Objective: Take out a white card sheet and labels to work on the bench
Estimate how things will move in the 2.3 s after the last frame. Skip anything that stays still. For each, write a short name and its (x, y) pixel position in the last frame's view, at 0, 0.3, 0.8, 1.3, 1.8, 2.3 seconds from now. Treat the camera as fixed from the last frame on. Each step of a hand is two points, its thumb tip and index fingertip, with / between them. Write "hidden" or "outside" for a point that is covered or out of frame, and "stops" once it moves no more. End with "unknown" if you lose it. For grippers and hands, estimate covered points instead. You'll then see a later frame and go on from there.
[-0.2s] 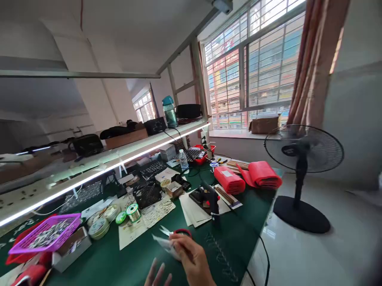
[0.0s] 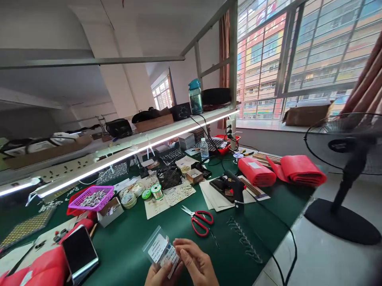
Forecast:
clear zip bag with white labels: (162, 251) (139, 261) (128, 268) (126, 273) outside outside
left hand: (166, 261)/(169, 249) (142, 277)/(149, 259) (123, 283)/(135, 267) (123, 283)/(136, 272) (114, 278)/(120, 284) (113, 283)/outside
right hand: (182, 248)/(174, 250) (149, 270)/(150, 264) (133, 272)/(138, 274) (131, 272)/(137, 277) outside/(127, 285) (123, 281)/(128, 270)

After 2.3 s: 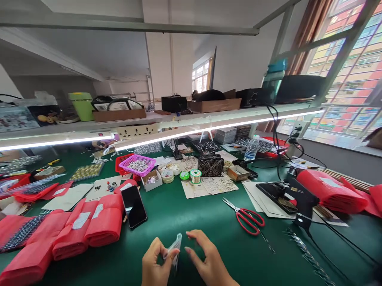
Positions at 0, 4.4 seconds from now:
left hand: (172, 245)/(163, 259) (280, 205)/(277, 208)
right hand: (185, 248)/(185, 240) (268, 208)/(270, 208)

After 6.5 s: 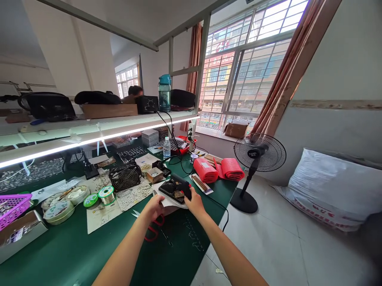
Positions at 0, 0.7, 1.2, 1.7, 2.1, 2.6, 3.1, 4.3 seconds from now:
white card sheet: (167, 198) (155, 201) (43, 276) (49, 265) stops
left hand: (166, 192)/(167, 194) (147, 192)/(149, 195) outside outside outside outside outside outside/(17, 284)
right hand: (182, 193)/(184, 189) (182, 191)/(184, 189) (181, 192)/(185, 187) (101, 281)/(102, 271) outside outside outside outside

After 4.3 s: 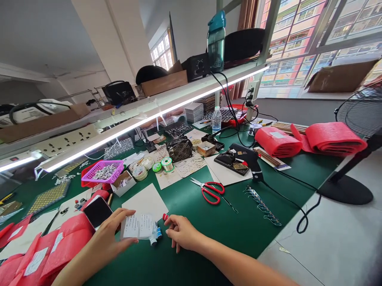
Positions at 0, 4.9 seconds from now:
clear zip bag with white labels: (138, 227) (303, 174)
small red roll: (165, 217) (178, 188)
right hand: (162, 229)/(162, 226) (345, 174)/(353, 174)

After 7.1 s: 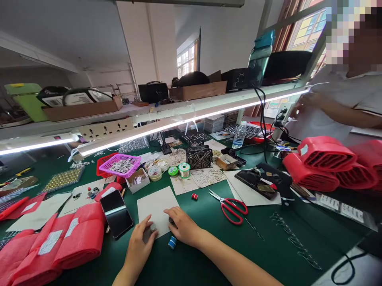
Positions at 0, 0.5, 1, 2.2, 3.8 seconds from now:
small blue roll: (172, 242) (172, 242) (172, 242) (156, 195) (161, 193)
small white roll: (152, 227) (148, 221) (150, 201) stops
small black roll: (171, 220) (173, 211) (165, 197) hidden (169, 191)
left hand: (154, 229)/(151, 215) (148, 222)/(151, 218) (153, 203)/(150, 199) (155, 242)/(158, 230) (158, 237)/(153, 228)
right hand: (165, 225)/(162, 215) (168, 214)/(167, 210) (160, 202)/(159, 196) (152, 200)/(152, 196) (169, 192)/(165, 194)

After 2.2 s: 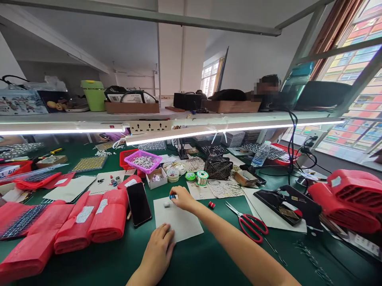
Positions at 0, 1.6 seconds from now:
right hand: (170, 201)/(170, 197) (184, 197)/(179, 198)

